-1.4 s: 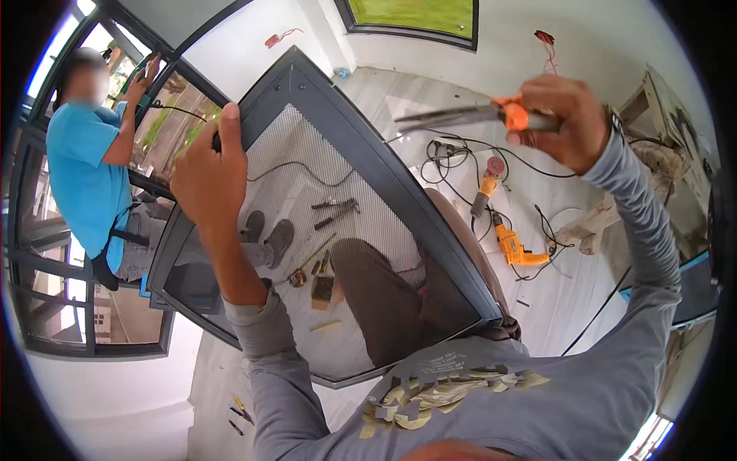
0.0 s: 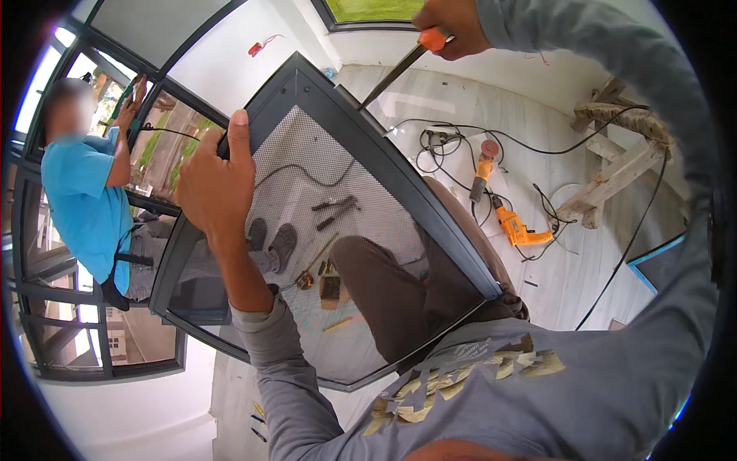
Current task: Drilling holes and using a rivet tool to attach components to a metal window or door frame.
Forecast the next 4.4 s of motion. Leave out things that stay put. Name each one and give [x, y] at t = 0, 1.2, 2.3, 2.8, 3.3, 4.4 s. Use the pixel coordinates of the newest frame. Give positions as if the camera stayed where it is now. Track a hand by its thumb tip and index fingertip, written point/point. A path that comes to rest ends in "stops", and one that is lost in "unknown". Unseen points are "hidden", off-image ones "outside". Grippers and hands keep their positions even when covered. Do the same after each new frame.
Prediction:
dark metal mesh screen frame: [317, 236] [323, 247] [308, 279] [296, 233] [256, 198] [366, 206]
orange-handled pliers: [415, 55] [412, 118] [452, 214] hidden hidden hidden
left hand: [243, 111]/[219, 137] [230, 125]/[219, 141] [189, 172]/[196, 202] unknown
right hand: [439, 44]/[443, 28] [425, 131]/[429, 120] [451, 230]/[456, 221] [407, 264]/[391, 232] [363, 103]/[359, 81] [410, 156]/[401, 148]

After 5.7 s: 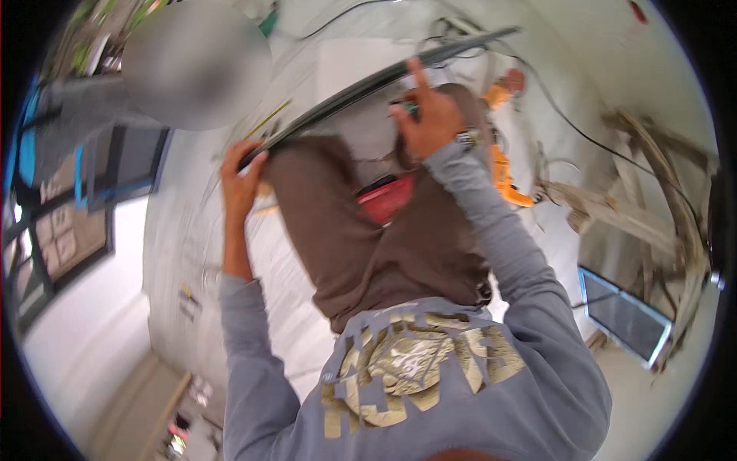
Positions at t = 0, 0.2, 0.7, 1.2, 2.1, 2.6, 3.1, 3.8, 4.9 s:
dark metal mesh screen frame: [374, 84] [362, 93] [342, 108] [338, 116] [346, 75] [347, 66] [330, 66] [314, 89] [360, 111]
left hand: [261, 150]/[257, 141] [260, 153]/[261, 149] [236, 185]/[263, 172] [243, 182]/[265, 177] [234, 132]/[226, 134] [241, 135]/[240, 123] [257, 111]/[251, 101] [274, 156]/[277, 131] [311, 160]/[305, 155]
right hand: [397, 112]/[409, 66] [406, 110]/[415, 65] [434, 126]/[436, 100] [437, 130]/[449, 103] [453, 132]/[458, 128] [446, 187]/[449, 188] [399, 114]/[401, 118] [386, 170]/[395, 167] [346, 191]/[328, 160]

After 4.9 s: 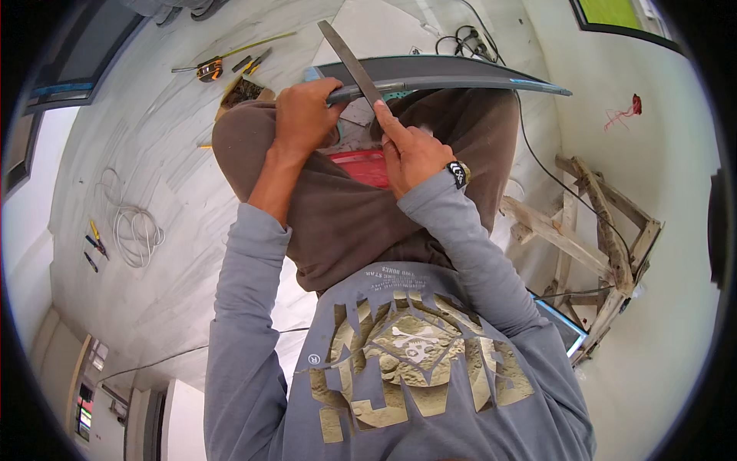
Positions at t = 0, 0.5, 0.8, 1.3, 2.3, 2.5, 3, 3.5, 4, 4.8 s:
dark metal mesh screen frame: [432, 75] [436, 73] [436, 74] [435, 73] [445, 72] [443, 70] [441, 71] [406, 70] [407, 72] [424, 65]
flat metal file with blue handle: [355, 69] [349, 69] [362, 76] [385, 98] [405, 40] [418, 77] [410, 53] [464, 25] [539, 119] [551, 88]
left hand: [348, 98]/[342, 90] [352, 102]/[346, 94] [350, 104]/[348, 91] [349, 102]/[346, 91] [351, 96]/[344, 84] [350, 96]/[343, 84] [351, 94]/[343, 86] [318, 95]/[309, 84] [489, 89]/[486, 58] [488, 80]/[473, 70]
right hand: [388, 145]/[381, 106] [393, 153]/[377, 103] [410, 154]/[394, 109] [419, 193]/[413, 147] [417, 107]/[409, 64] [443, 177]/[446, 134] [426, 136]/[421, 92] [459, 93]/[467, 52] [521, 184]/[535, 163] [542, 145]/[549, 121]

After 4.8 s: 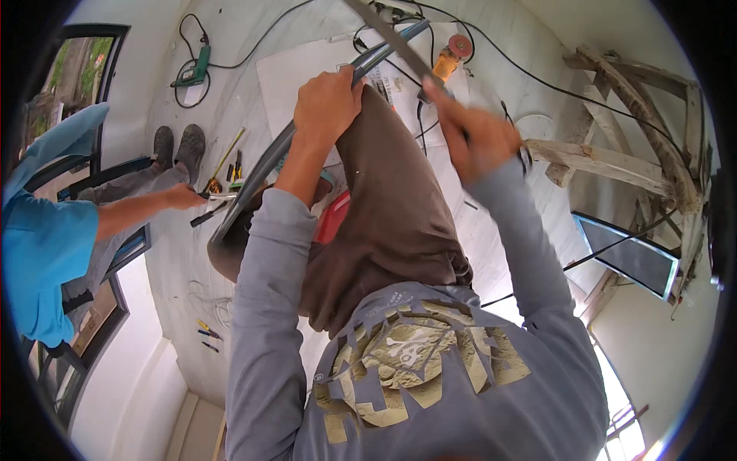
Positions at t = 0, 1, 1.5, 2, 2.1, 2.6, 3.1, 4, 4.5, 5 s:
dark metal mesh screen frame: [294, 129] [295, 132] [297, 128] [298, 123] [298, 124] [277, 140] [306, 57] [301, 118] [246, 162] [216, 139]
flat metal file with blue handle: [397, 44] [382, 25] [369, 34] [391, 46] [384, 15] [391, 38] [399, 97] hidden hidden hidden
left hand: [362, 81]/[345, 83] [363, 84]/[346, 84] [361, 85]/[345, 83] [363, 84]/[346, 84] [360, 85]/[344, 84] [345, 93]/[328, 85] [248, 110]/[225, 112] [230, 151]/[230, 128] [227, 160]/[233, 153] [215, 138]/[219, 135]
right hand: [444, 114]/[426, 83] [412, 68]/[395, 45] [412, 81]/[395, 59] [431, 102]/[416, 80] [423, 71]/[408, 52] [424, 85]/[429, 51] [397, 125]/[405, 127] [697, 191]/[698, 195] unknown

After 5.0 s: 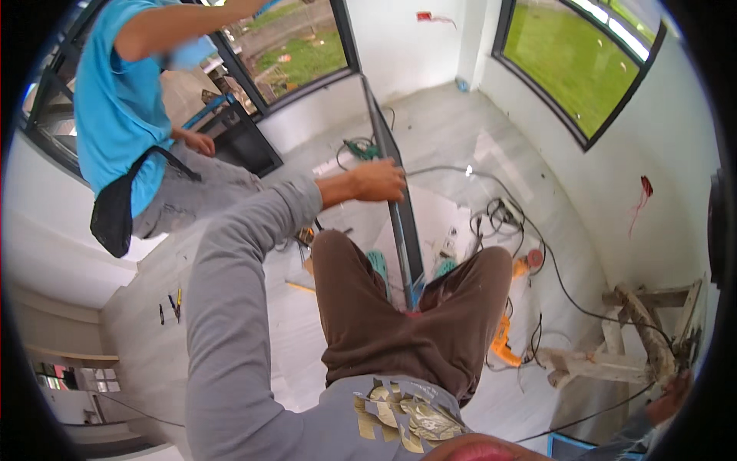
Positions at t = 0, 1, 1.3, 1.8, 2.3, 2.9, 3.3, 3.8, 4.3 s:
dark metal mesh screen frame: [396, 196] [423, 220] stops
small black latch part: hidden [435, 309] [441, 308] [447, 306] [423, 271] [384, 287] [362, 284] [345, 263] hidden
left hand: [388, 196]/[390, 197] [393, 270]/[394, 256] [393, 263]/[395, 250] [395, 261]/[397, 250] [403, 278]/[404, 275] [390, 286]/[389, 274] [362, 270]/[369, 275] [355, 261]/[352, 271] [350, 259]/[346, 272]

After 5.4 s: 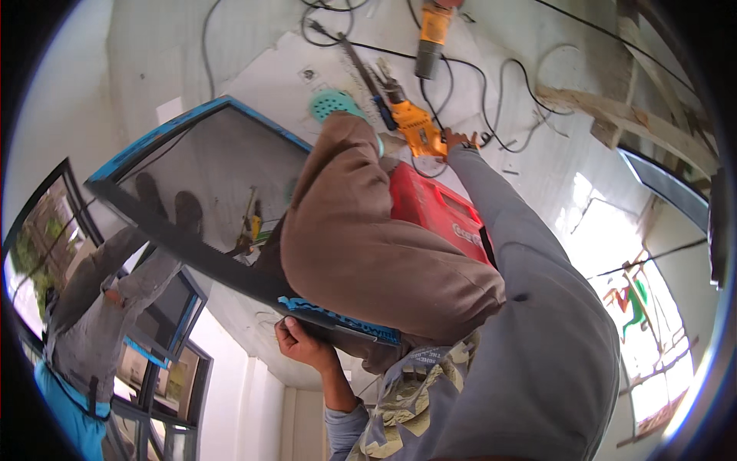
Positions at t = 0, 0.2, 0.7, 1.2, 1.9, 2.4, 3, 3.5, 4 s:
black power plug with cord: [318, 28] [318, 28] [318, 28] [294, 18] outside outside outside outside outside
left hand: [285, 320]/[299, 320] [287, 317]/[300, 319] [209, 329]/[216, 326] outside outside outside outside outside [44, 322]/[43, 285]
right hand: [440, 163]/[446, 130] [440, 159]/[447, 134] [340, 34]/[341, 23] [292, 24]/[299, 14] outside outside [339, 1]/outside [440, 154]/[451, 124] [435, 166]/[438, 138]

